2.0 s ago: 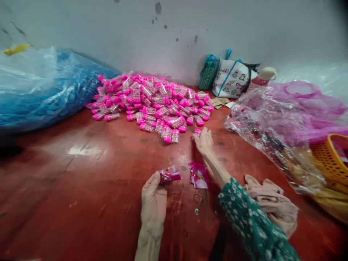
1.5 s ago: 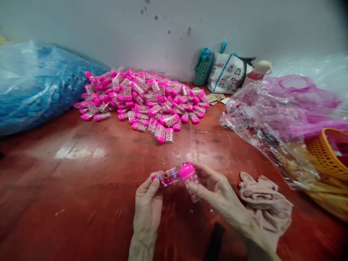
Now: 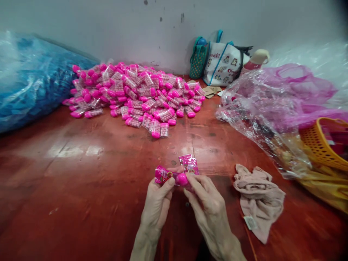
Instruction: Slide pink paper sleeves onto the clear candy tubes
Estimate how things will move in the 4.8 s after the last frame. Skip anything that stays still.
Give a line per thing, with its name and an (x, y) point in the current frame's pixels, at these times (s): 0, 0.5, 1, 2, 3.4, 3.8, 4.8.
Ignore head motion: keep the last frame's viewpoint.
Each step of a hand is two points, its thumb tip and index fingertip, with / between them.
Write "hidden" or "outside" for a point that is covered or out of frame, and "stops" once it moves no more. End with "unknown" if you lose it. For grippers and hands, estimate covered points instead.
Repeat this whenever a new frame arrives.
pink printed sleeve: (163, 175) (163, 177) (166, 172) (168, 175) (175, 171) (178, 168) (172, 169)
clear candy tube with pink cap: (185, 182) (186, 189) (184, 189) (185, 193) (184, 191) (186, 188) (182, 187)
left hand: (174, 177)/(175, 168) (177, 180)/(175, 170) (176, 180)/(174, 176) (180, 188)/(173, 171) (184, 185)/(187, 181) (180, 180)/(185, 177) (176, 180)/(178, 175)
right hand: (191, 191)/(183, 174) (192, 190)/(184, 175) (185, 196)/(181, 179) (182, 199)/(180, 187) (180, 194)/(176, 193) (182, 188)/(183, 201) (180, 189)/(181, 201)

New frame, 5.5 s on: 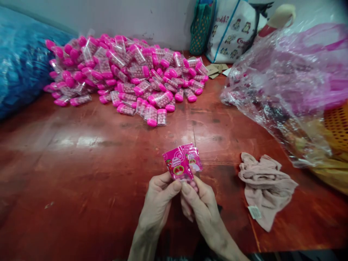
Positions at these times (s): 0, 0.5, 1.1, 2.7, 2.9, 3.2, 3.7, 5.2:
pink printed sleeve: (178, 164) (177, 167) (183, 174) hidden hidden hidden hidden hidden
clear candy tube with pink cap: (187, 183) (183, 187) (182, 172) hidden hidden hidden hidden hidden
beige cloth: (268, 187) (268, 187) (268, 187) (262, 177) (262, 175) (261, 174) (261, 182) (261, 182)
pink printed sleeve: hidden hidden hidden hidden hidden hidden (191, 155) (197, 164)
right hand: (183, 183)/(183, 195) (175, 198)/(177, 209) (178, 187)/(183, 219) (257, 192)/(256, 189) (264, 189)/(259, 192) (277, 191)/(265, 186) (199, 161)/(200, 166) (199, 169)/(198, 162)

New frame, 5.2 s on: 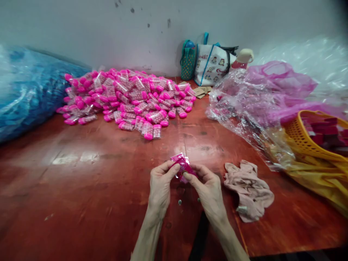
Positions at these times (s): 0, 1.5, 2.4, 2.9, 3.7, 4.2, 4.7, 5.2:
pink printed sleeve: (184, 169) hidden hidden hidden (155, 123) (157, 134) (164, 140) (165, 146)
bunch of pink-capped candy tubes: (154, 116) (153, 112) (157, 129) (161, 140) (161, 136) stops
left hand: (182, 165)/(182, 165) (145, 99)/(143, 102) (135, 97)/(134, 101) unknown
right hand: (185, 173)/(185, 168) (174, 90)/(175, 88) (179, 85)/(181, 82) (170, 98)/(171, 95) (155, 130)/(154, 133) (163, 138)/(162, 149) (170, 145)/(167, 151) (174, 146)/(172, 147)

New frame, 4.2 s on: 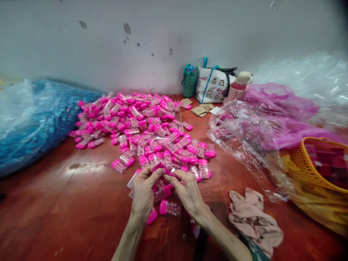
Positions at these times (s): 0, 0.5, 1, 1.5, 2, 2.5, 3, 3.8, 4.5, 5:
pink printed sleeve: (161, 170) (168, 175) (169, 184) (163, 187) (166, 169) (167, 166) (170, 161) (170, 163) (172, 161) (168, 163)
clear candy tube with pink cap: hidden hidden hidden (188, 177) (187, 177) (186, 177) (186, 178) (185, 183) (187, 178) (183, 182)
left hand: (162, 169)/(159, 168) (164, 175)/(160, 169) (164, 182)/(161, 183) (161, 182)/(156, 181) (160, 159)/(157, 160) (169, 159)/(165, 158) (177, 162)/(172, 163) (176, 168)/(178, 161) (182, 170)/(186, 168) (180, 169)/(186, 166)
right hand: (167, 175)/(166, 185) (174, 181)/(171, 187) (178, 184)/(175, 185) (190, 177)/(191, 170) unknown

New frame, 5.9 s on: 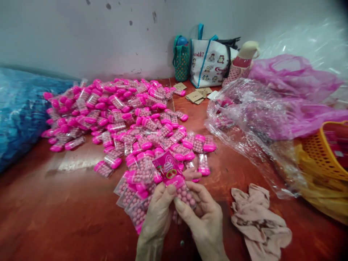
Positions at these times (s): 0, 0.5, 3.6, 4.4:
pink printed sleeve: (167, 167) (177, 167) hidden hidden
stack of pink sleeves: hidden hidden (195, 215) (210, 203)
right hand: (176, 202)/(181, 187) (178, 198)/(184, 189) (198, 215)/(199, 207) (234, 195)/(237, 199)

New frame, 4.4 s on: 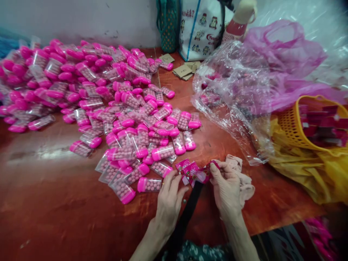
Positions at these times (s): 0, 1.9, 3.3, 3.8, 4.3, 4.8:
pink printed sleeve: (212, 168) (194, 173) (172, 179) (164, 180) (160, 171) (160, 173)
left hand: (184, 184)/(185, 175) (159, 243)/(163, 226) (174, 177)/(174, 179) (169, 178)/(167, 178) (160, 173)/(154, 176) (160, 178)/(160, 175)
right hand: (211, 164)/(214, 168) (193, 176)/(195, 177) (177, 184)/(181, 199) (169, 185)/(174, 202) (172, 178)/(170, 186) (172, 177)/(171, 188)

